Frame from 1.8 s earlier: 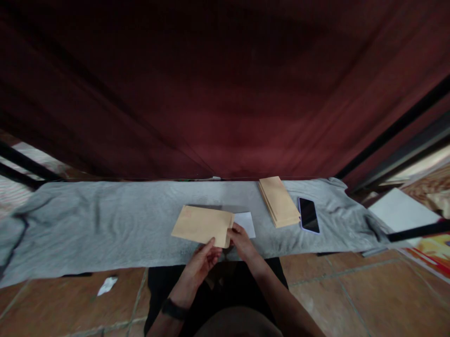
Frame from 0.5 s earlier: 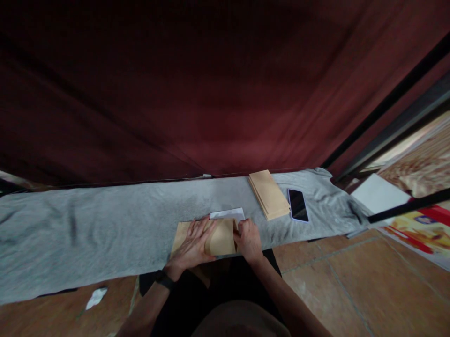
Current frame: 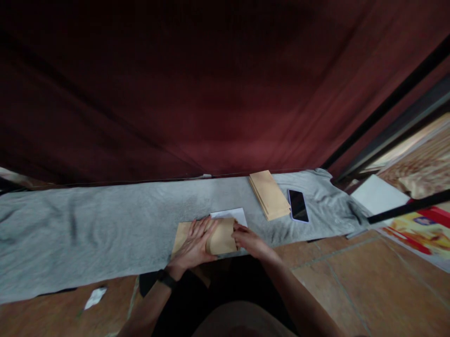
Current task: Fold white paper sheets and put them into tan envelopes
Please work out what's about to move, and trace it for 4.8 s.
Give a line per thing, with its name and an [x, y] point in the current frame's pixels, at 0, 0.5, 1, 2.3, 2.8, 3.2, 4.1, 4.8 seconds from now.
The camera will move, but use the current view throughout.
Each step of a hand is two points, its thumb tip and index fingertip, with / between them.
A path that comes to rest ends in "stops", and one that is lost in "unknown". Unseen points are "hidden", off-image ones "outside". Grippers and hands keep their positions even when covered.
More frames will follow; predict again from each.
tan envelope: [205, 239] [191, 230] [181, 222] stops
white paper sheet: [229, 214] [229, 214] [226, 223] [226, 228] [238, 222] [241, 218] [240, 218] [242, 221]
left hand: [217, 257]/[216, 224] [202, 244]/[202, 213] [193, 236]/[192, 206] [234, 255]/[230, 229] [244, 234]/[241, 219] [238, 230]/[240, 214] [242, 235]/[242, 219] [236, 240]/[236, 224]
right hand: [230, 234]/[227, 234] [227, 219]/[222, 220] [224, 234]/[223, 221] [244, 219]/[245, 216] [253, 220]/[254, 220] [237, 226]/[236, 214] [247, 226]/[250, 213] [242, 237]/[241, 223]

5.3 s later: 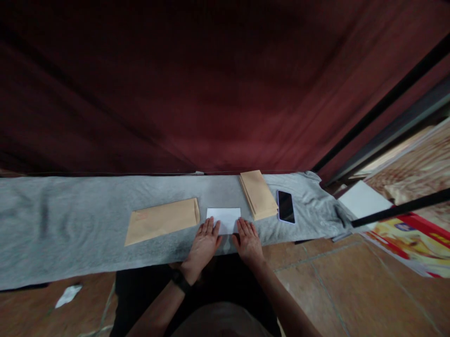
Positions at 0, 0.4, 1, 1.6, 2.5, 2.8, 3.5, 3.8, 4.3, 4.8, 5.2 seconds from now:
white paper sheet: [224, 221] [223, 221] [223, 220] [227, 220] [231, 218] [228, 224] [228, 222] [233, 202] [221, 224] [222, 218] [222, 217]
left hand: [218, 236]/[219, 223] [213, 235]/[218, 223] [209, 233]/[218, 224] [212, 230]/[222, 220] [218, 217]/[211, 202] [215, 214]/[216, 202] [219, 211]/[222, 197] [216, 196]/[218, 191] [208, 219]/[218, 215] [197, 228]/[203, 210] [225, 238]/[226, 222]
right hand: [235, 236]/[237, 221] [236, 234]/[236, 221] [239, 225]/[238, 214] [239, 222]/[239, 219] [248, 217]/[248, 213] [247, 221]/[250, 218] unknown

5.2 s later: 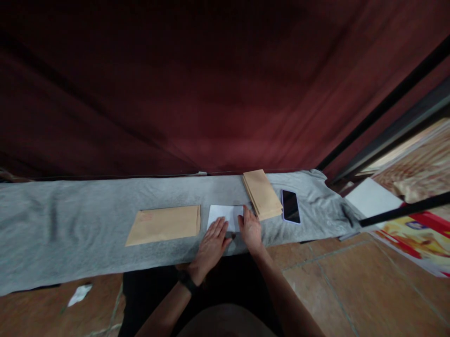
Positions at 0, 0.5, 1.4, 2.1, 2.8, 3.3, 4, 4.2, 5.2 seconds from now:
left hand: [229, 239]/[230, 223] [224, 239]/[224, 221] [224, 244]/[220, 225] [225, 238]/[224, 221] [219, 236]/[218, 218] [233, 227]/[234, 212] [225, 222]/[220, 207] [223, 222]/[220, 208] [229, 222]/[218, 208]
right hand: [241, 216]/[242, 207] [230, 230]/[231, 216] [236, 243]/[238, 227] [238, 243]/[237, 227] [225, 225]/[225, 213] [236, 224]/[235, 210] [236, 221]/[238, 209] [230, 226]/[231, 214] [233, 242]/[233, 227]

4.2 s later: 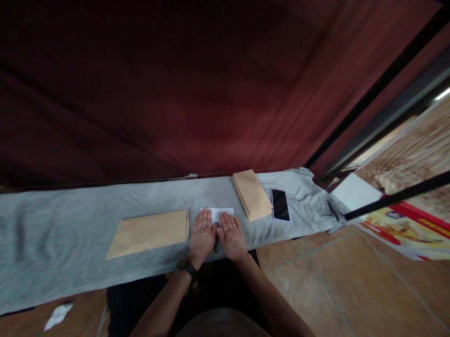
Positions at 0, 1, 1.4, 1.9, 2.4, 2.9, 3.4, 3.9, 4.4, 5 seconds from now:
left hand: [213, 226]/[209, 211] [219, 225]/[207, 211] [217, 225]/[207, 211] [209, 225]/[201, 210] [214, 237]/[214, 220] [214, 240]/[216, 222] [216, 235]/[214, 219] [217, 230]/[213, 216] [212, 232]/[206, 217] [205, 249]/[200, 231]
right hand: [219, 230]/[221, 217] [223, 246]/[223, 230] [228, 220]/[226, 211] [227, 207]/[223, 207] [230, 236]/[222, 235] [217, 240]/[217, 225] [227, 241]/[228, 225] [229, 240]/[228, 225] [219, 229]/[219, 217] [218, 233]/[218, 218]

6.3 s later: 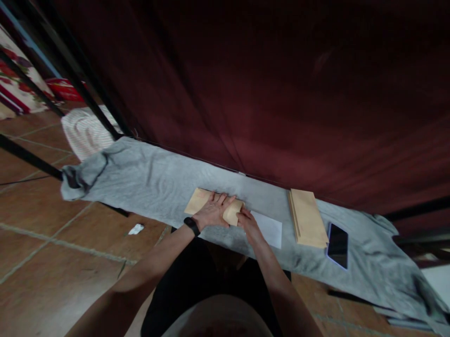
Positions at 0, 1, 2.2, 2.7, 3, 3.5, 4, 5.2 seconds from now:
tan envelope: [214, 207] [220, 209] [222, 210] [225, 213] [226, 215] [224, 211] [227, 212] [234, 215]
white paper sheet: [265, 229] [265, 227] [271, 213] [271, 214] [270, 213] [271, 217] [271, 221] [263, 222]
left hand: [228, 228]/[235, 198] [224, 225]/[235, 199] [226, 226]/[236, 199] [231, 231]/[240, 203] [232, 231]/[242, 204] [230, 227]/[240, 200] [231, 228]/[243, 202] [236, 231]/[251, 207]

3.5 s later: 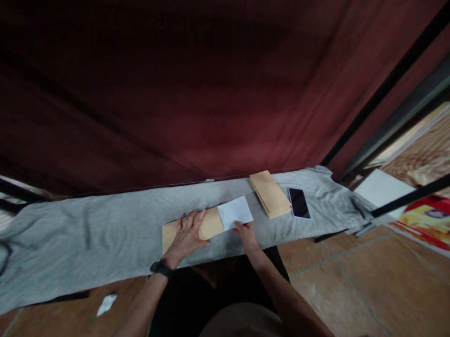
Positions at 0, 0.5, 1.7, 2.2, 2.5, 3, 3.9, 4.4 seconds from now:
tan envelope: [193, 229] [198, 228] [206, 227] [207, 223] [216, 212] stops
white paper sheet: [237, 212] [238, 215] [233, 220] [235, 218] hidden hidden hidden hidden
left hand: [206, 241]/[204, 211] [208, 242]/[209, 211] [214, 242]/[217, 212] [215, 238]/[220, 210] [214, 226]/[206, 208] [232, 233]/[227, 229] [220, 240]/[215, 222] [215, 241]/[217, 228]

